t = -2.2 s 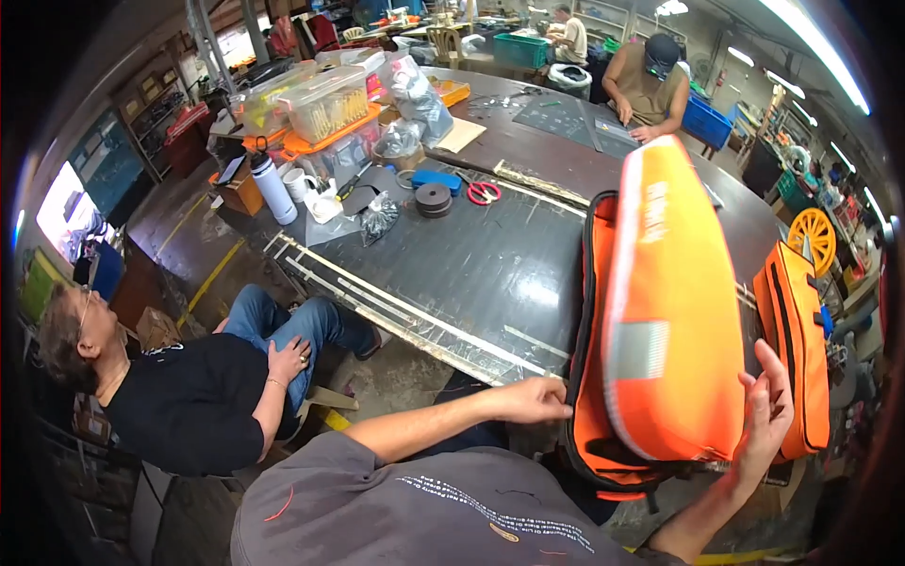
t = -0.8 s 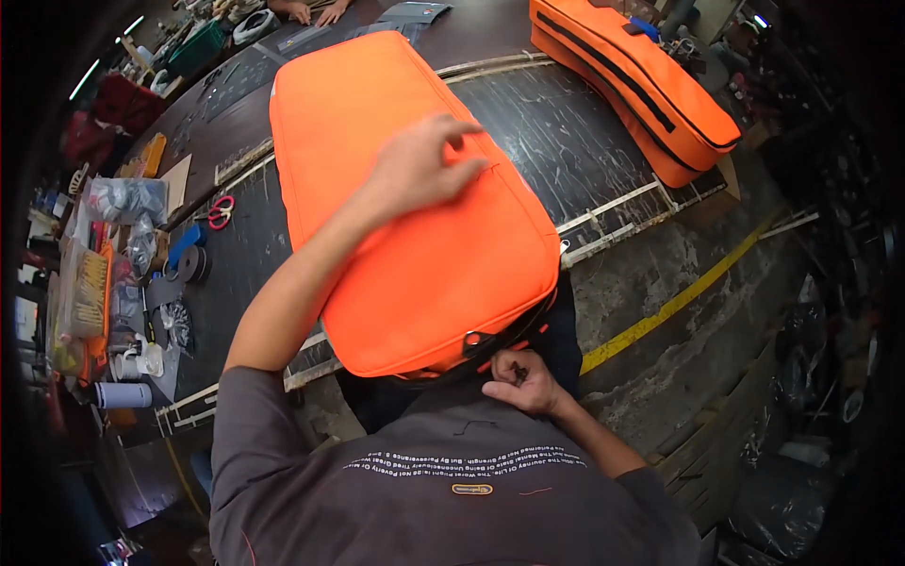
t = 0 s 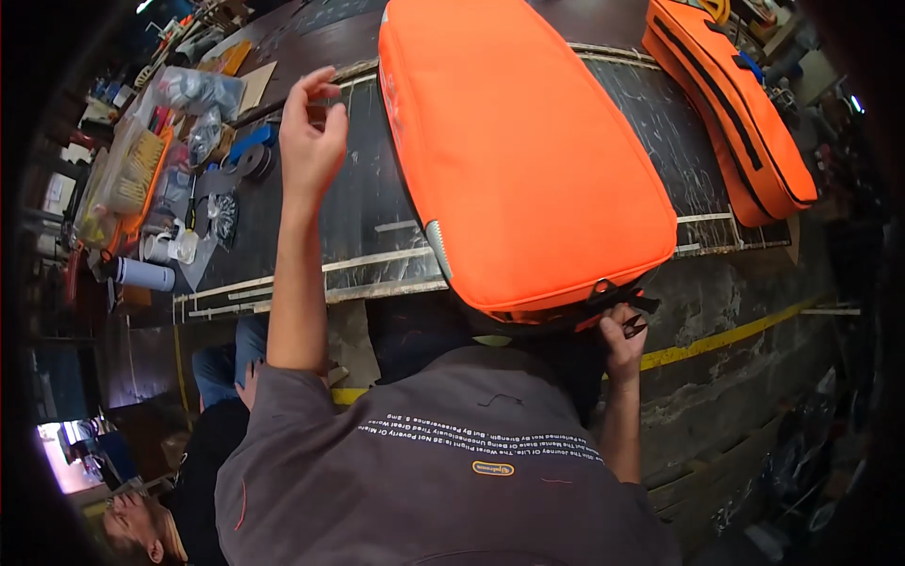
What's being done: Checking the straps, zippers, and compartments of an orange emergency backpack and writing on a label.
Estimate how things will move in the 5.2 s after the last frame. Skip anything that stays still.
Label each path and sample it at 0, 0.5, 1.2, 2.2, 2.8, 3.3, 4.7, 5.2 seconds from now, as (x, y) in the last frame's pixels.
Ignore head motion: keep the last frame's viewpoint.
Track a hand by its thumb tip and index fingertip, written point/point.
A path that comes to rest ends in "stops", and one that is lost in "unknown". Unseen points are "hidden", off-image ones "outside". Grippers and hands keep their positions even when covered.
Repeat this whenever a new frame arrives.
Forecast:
orange trauma kit backpack: (523, 163) (519, 160) (561, 156) (527, 155) (540, 155) (537, 158) (592, 177) (592, 174)
small black thread snips: (632, 327) (635, 321) hidden (638, 292) hidden hidden hidden hidden
left hand: (346, 98)/(350, 93) (473, 315)/(467, 306) (394, 20)/(380, 19) (332, 156)/(350, 143) (385, 179)/(398, 151) (343, 171)/(389, 152) (503, 287)/(493, 241) (508, 276)/(484, 268)
right hand: (598, 318)/(616, 338) (601, 311)/(616, 337) (674, 360)/(654, 353) (643, 260)/(625, 243) (682, 85)/(674, 74) (574, 361)/(543, 354) (647, 302)/(634, 282) (649, 288)/(636, 268)

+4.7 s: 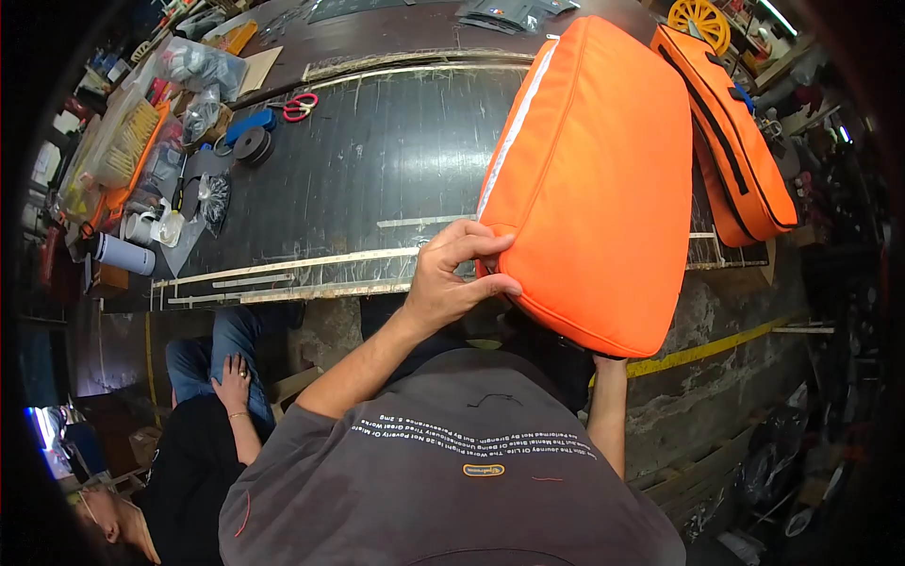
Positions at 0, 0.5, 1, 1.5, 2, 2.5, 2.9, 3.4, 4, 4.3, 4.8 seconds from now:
orange trauma kit backpack: (594, 191) (595, 188) (610, 189) (617, 186) (622, 191) (480, 152) (451, 139) (446, 137) (473, 133) (456, 130) (420, 130)
small black thread snips: hidden hidden hidden hidden hidden hidden hidden hidden (408, 265) (517, 265) hidden
left hand: (516, 287)/(509, 242) (521, 277)/(497, 268) (571, 279)/(553, 247) (581, 289)/(565, 253) (491, 277)/(483, 255) (386, 352)/(357, 214) (382, 274)/(361, 209) (356, 212)/(334, 139) (379, 171)/(331, 145) (333, 184)/(300, 175) (296, 242)/(294, 213)
right hand: (633, 312)/(620, 294) (635, 299)/(622, 280) (636, 294)/(622, 276) (640, 295)/(626, 277) (708, 295)/(701, 276) (549, 205)/(566, 169) (475, 253)/(512, 180) (408, 246)/(417, 192) (387, 261)/(402, 230) (490, 234)/(497, 235) (525, 145)/(506, 143)

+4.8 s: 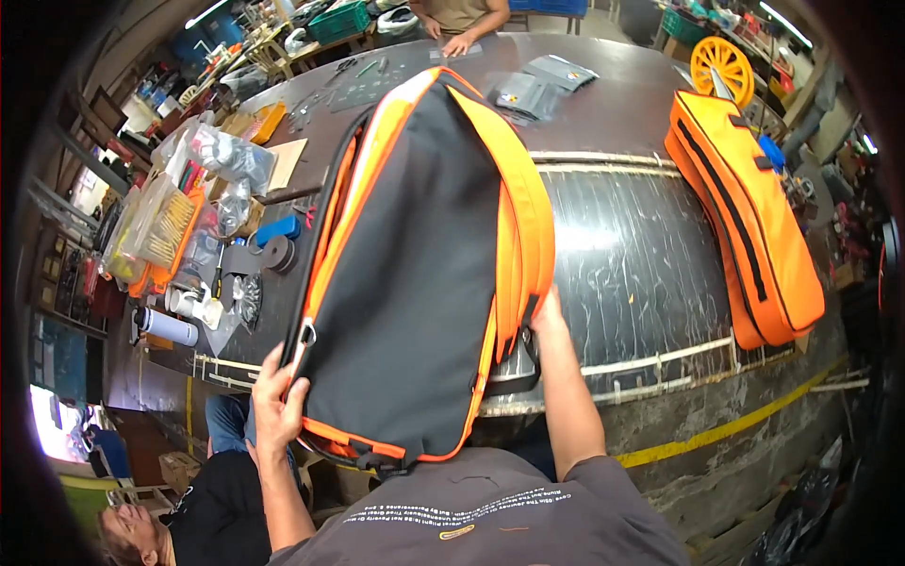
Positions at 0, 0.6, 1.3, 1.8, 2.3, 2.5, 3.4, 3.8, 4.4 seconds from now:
orange trauma kit backpack: (417, 269) (542, 265) (557, 260) (588, 278) (545, 322) (544, 318) (651, 318) (633, 325) (603, 318)
left hand: (305, 382)/(303, 357) (402, 356)/(403, 334) (511, 199)/(486, 209) (489, 179)/(474, 197) (521, 242)/(504, 248) (525, 239)/(509, 236) (697, 229)/(722, 316) (684, 257)/(707, 329) (663, 233)/(661, 263)
right hand: (533, 263)/(514, 260) (627, 303)/(608, 292) (611, 314)/(600, 303) (701, 402)/(692, 384) (726, 312)/(714, 307) (703, 247)/(692, 255) (732, 222)/(736, 273) (703, 215)/(695, 249) (727, 235)/(725, 264)

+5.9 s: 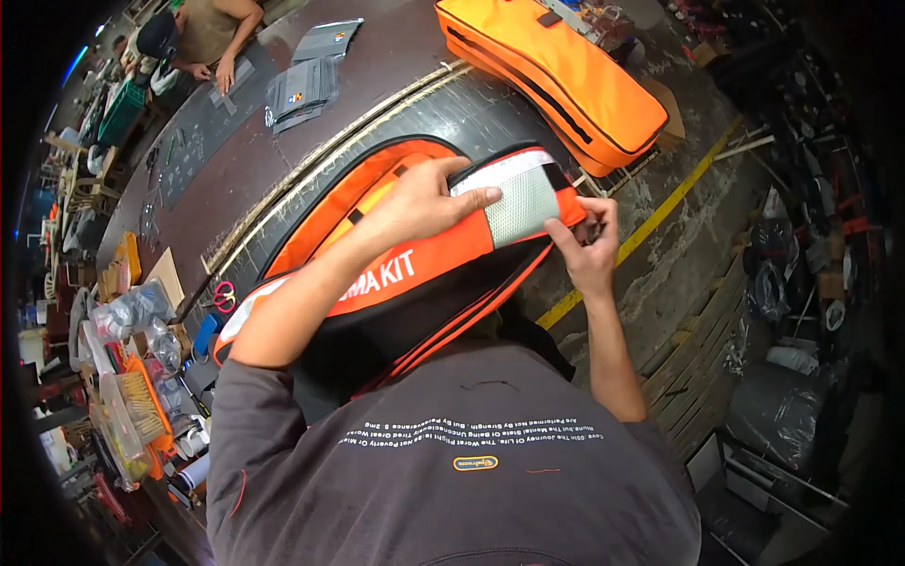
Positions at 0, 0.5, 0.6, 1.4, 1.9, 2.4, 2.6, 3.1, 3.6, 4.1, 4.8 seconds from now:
small black thread snips: (593, 229) (577, 255) (573, 257) (536, 255) (548, 247) (536, 223) (532, 216) (505, 194) (494, 191) (479, 183) (484, 184)
left hand: (497, 198)/(470, 177) (511, 240)/(506, 192) (513, 238)/(509, 195) (510, 226)/(508, 194) (497, 220)/(509, 205) (490, 211)/(503, 203) (485, 200)/(488, 193) (456, 176)/(464, 168) (458, 176)/(460, 171) (455, 171)/(454, 169) (456, 164)/(456, 165)
right hand: (546, 224)/(577, 206) (540, 247)/(568, 234) (540, 250)/(559, 241) (536, 250)/(542, 245) (540, 239)/(546, 218) (528, 218)/(530, 195) (522, 214)/(526, 189) (501, 195)/(508, 183) (486, 192)/(495, 186) (474, 181)/(480, 175) (476, 182)/(484, 177)

